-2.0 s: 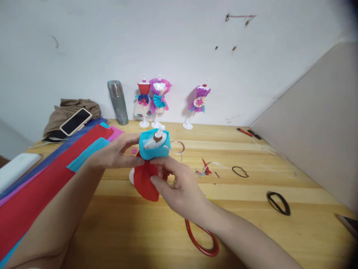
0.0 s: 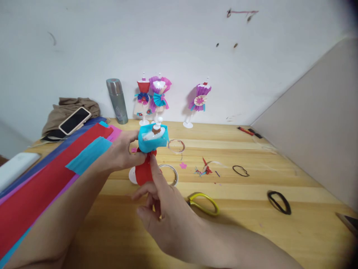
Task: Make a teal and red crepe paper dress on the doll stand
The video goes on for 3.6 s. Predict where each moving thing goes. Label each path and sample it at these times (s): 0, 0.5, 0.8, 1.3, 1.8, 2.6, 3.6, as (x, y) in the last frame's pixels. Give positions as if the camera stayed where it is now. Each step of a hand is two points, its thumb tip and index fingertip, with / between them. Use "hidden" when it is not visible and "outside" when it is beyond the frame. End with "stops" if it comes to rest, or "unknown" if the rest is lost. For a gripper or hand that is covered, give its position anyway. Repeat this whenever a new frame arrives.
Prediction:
red crepe paper skirt piece: (144, 171) (145, 170) (146, 169) (149, 166) (150, 168) (145, 171) (143, 167)
left hand: (144, 153)/(151, 152) (144, 153)/(147, 152) (145, 152)/(150, 151) (145, 154)/(149, 153) (143, 153)/(147, 152) (148, 154)/(150, 150) (153, 151)/(155, 149)
right hand: (139, 210)/(147, 154) (141, 207)/(153, 150) (143, 205)/(156, 150) (145, 203)/(162, 151) (165, 179)/(155, 155) (158, 160)/(155, 161) (156, 165)/(146, 159)

